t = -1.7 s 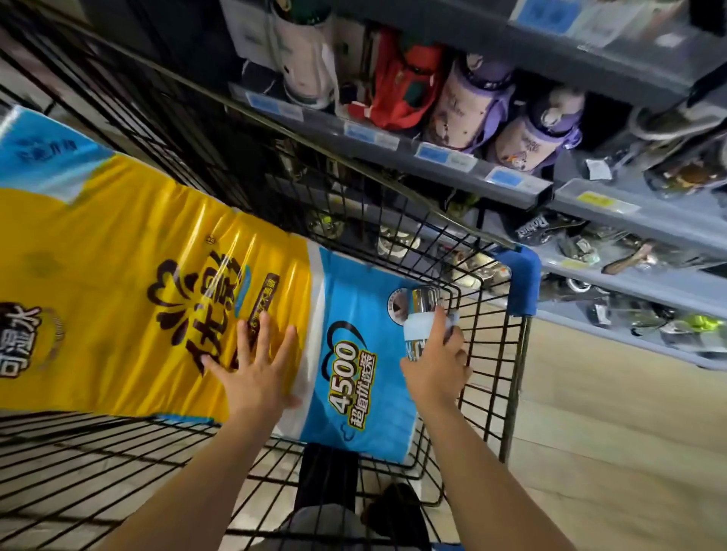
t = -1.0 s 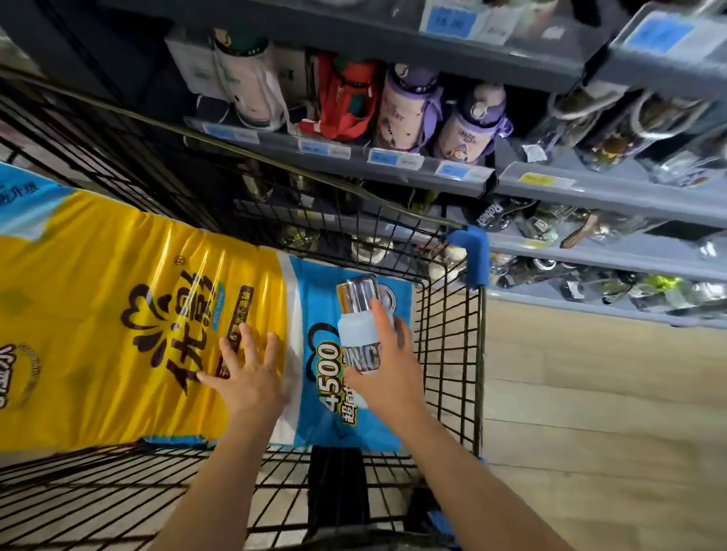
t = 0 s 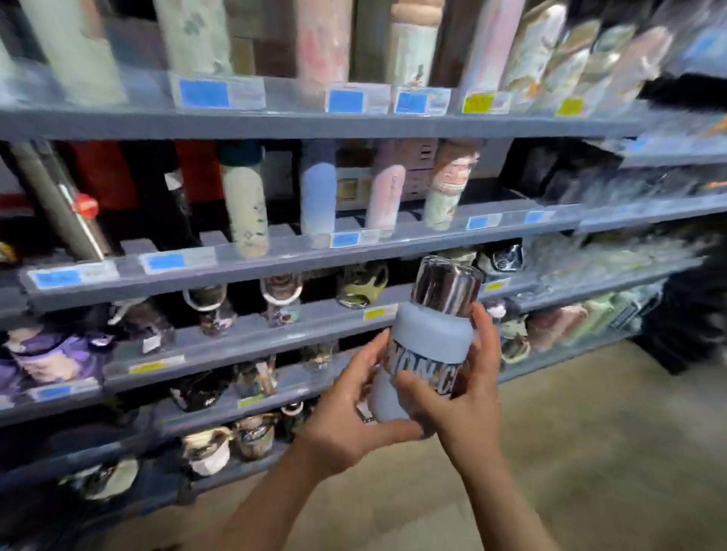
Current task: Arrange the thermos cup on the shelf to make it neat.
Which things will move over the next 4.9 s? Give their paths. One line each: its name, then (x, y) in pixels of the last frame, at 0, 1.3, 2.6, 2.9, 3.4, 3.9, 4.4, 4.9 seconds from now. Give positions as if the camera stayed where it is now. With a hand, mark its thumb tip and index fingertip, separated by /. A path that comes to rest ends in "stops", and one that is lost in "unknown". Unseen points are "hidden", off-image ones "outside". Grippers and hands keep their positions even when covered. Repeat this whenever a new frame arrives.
light blue thermos with silver cap: (429, 341) (541, 172) (521, 180) (537, 180) (545, 180) (545, 182) (545, 182) hidden
left hand: (430, 424)/(390, 329) (447, 250)/(427, 221) (463, 241)/(427, 228) (464, 239)/(428, 226) (471, 233)/(429, 227) (467, 239)/(431, 226) (424, 247)/(408, 214) (249, 155)/(237, 147)
right hand: (394, 385)/(467, 308) (518, 190)/(553, 163) (514, 202)/(533, 161) (519, 194)/(549, 166) (528, 194)/(556, 167) (538, 210)/(557, 187) (472, 232)/(466, 218) (314, 154)/(305, 132)

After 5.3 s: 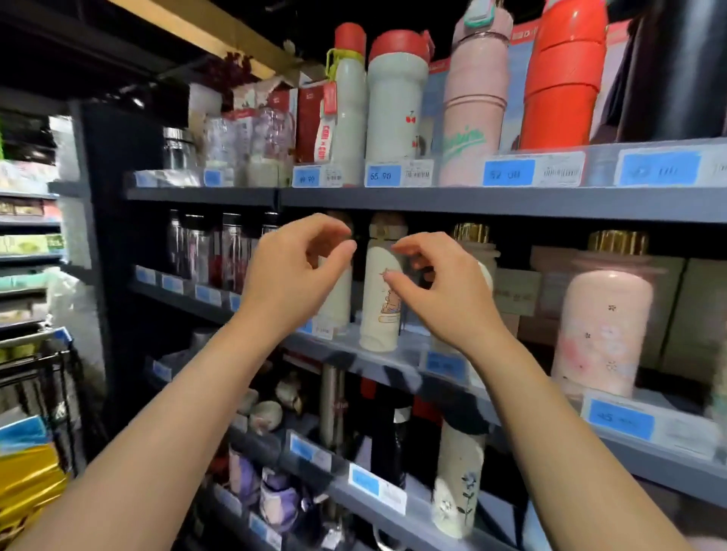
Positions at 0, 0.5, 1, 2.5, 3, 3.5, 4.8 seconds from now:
white cartoon bottle with red cap: (346, 108) (346, 108) (339, 114) (333, 113) (338, 116) (323, 109) (323, 109)
left hand: (352, 243)/(353, 236) (304, 134)/(290, 114) (350, 135)/(312, 92) (344, 128)/(306, 96) (346, 135)/(308, 95) (355, 140)/(337, 102) (338, 142)/(317, 103)
right hand: (387, 271)/(391, 248) (331, 163)/(342, 139) (314, 38)/(321, 11) (324, 52)/(337, 15) (341, 48)/(346, 16) (365, 76)/(377, 5) (360, 140)/(410, 63)

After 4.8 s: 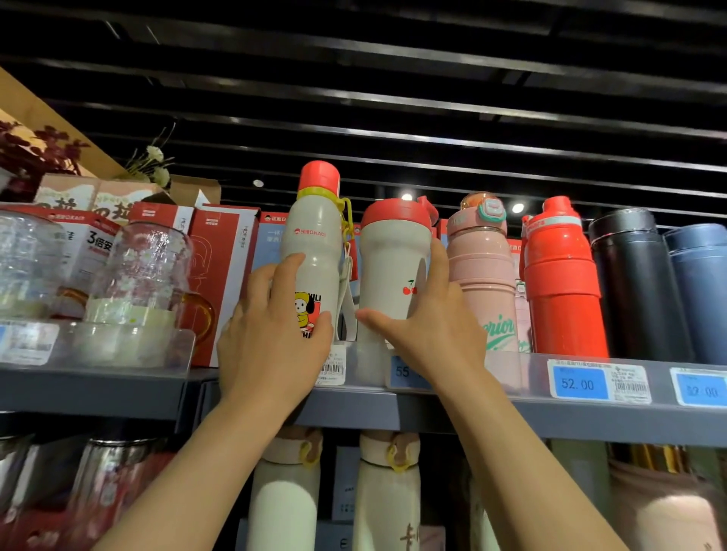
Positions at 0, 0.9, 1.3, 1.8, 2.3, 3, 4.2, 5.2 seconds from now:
right hand: (359, 310)/(435, 236) (358, 310)/(425, 230) (369, 318)/(430, 225) (372, 318)/(432, 229) (358, 322)/(424, 238) (359, 315)/(428, 242) (366, 325)/(418, 251) (364, 322)/(416, 244)

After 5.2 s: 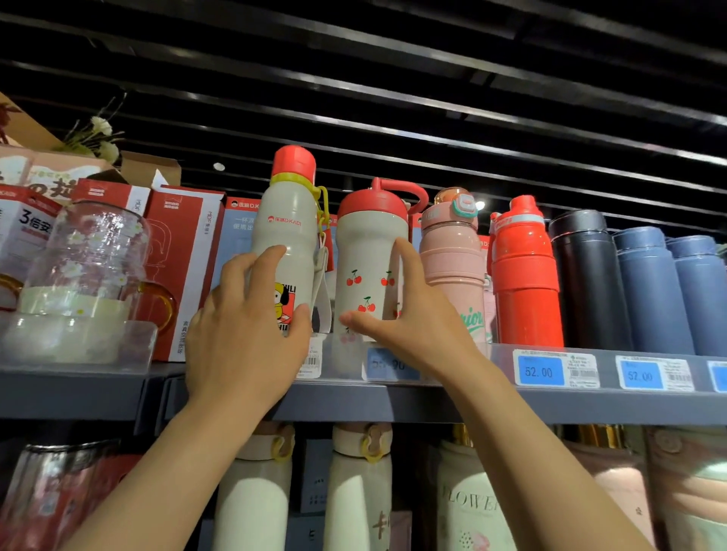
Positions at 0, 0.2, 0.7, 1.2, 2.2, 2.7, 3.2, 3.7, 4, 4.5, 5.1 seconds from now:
red sports bottle: (526, 277) (526, 277) (526, 277) (526, 277) (546, 272) (546, 276) (550, 273) (543, 275) (539, 273) (532, 273) (531, 274)
left hand: (299, 301)/(274, 242) (304, 307)/(279, 248) (304, 314)/(283, 264) (302, 311)/(284, 263) (507, 342)/(477, 295) (507, 343)/(478, 293) (507, 347)/(478, 297) (506, 346)/(477, 298) (507, 346)/(476, 298) (507, 347)/(476, 304) (508, 356)/(477, 323)
right hand: (342, 313)/(394, 236) (426, 265)/(475, 213) (427, 317)/(477, 246) (442, 309)/(486, 242) (501, 311)/(554, 236) (525, 309)/(558, 244) (536, 313)/(576, 244) (528, 318)/(581, 252) (524, 321)/(572, 259) (514, 322)/(566, 263) (516, 313)/(574, 258)

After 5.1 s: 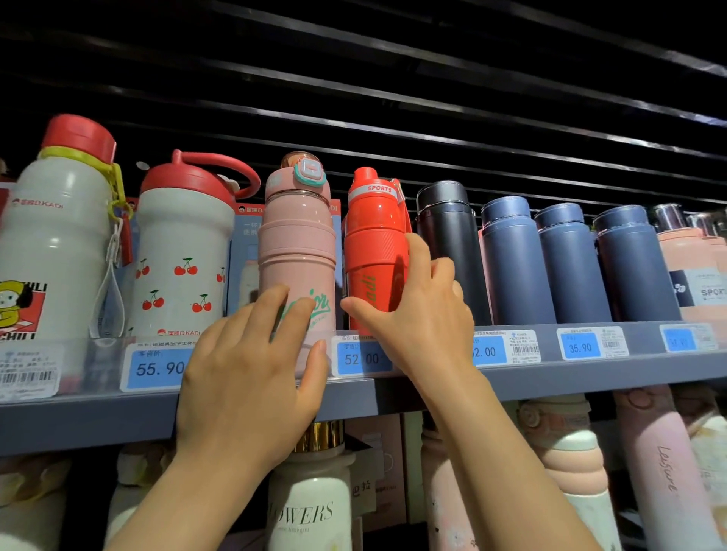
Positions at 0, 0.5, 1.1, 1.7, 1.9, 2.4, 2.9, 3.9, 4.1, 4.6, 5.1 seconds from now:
black thermos with strap: (453, 250) (453, 250) (458, 252) (473, 252) stops
left hand: (315, 345)/(297, 311) (437, 324)/(405, 285) (456, 336)/(424, 301) (453, 339)/(421, 305) (456, 339)/(421, 305) (460, 338)/(420, 304) (459, 336)/(422, 297) (456, 338)/(421, 300) (457, 338)/(420, 302) (457, 338)/(418, 306) (457, 338)/(418, 308)
right hand: (345, 296)/(409, 232) (469, 297)/(494, 242) (445, 289)/(485, 218) (456, 297)/(496, 222) (457, 296)/(490, 230) (509, 294)/(540, 236) (508, 287)/(551, 236) (511, 289)/(555, 244) (513, 295)/(555, 246) (513, 297)/(549, 242) (508, 304)/(547, 241)

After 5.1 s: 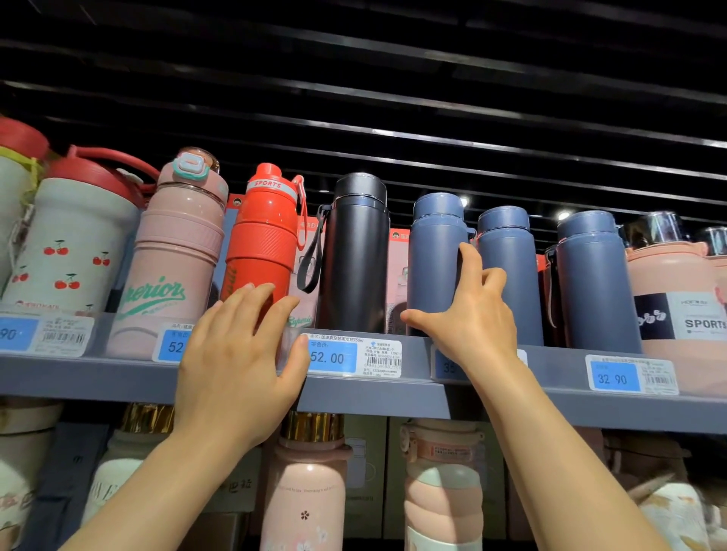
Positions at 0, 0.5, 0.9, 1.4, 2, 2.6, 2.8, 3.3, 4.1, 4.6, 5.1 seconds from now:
black thermos with strap: (354, 255) (354, 255) (351, 249) (348, 250) (349, 252) (354, 248) (351, 249) (345, 250) (340, 249) (339, 250) (345, 253)
left hand: (298, 337)/(284, 304) (297, 338)/(284, 305) (295, 341)/(284, 305) (298, 339)/(286, 304) (297, 340)/(285, 304) (349, 277)/(345, 225) (342, 278)/(343, 223) (266, 324)/(248, 271) (263, 328)/(250, 291) (262, 329)/(249, 287) (361, 337)/(348, 284)
right hand: (402, 311)/(460, 245) (398, 283)/(451, 220) (326, 277)/(374, 205) (314, 291)/(382, 219) (319, 297)/(369, 226) (348, 298)/(377, 229) (354, 317)/(369, 229) (318, 295)/(385, 222) (295, 290)/(376, 224) (307, 291)/(371, 226) (503, 302)/(541, 254)

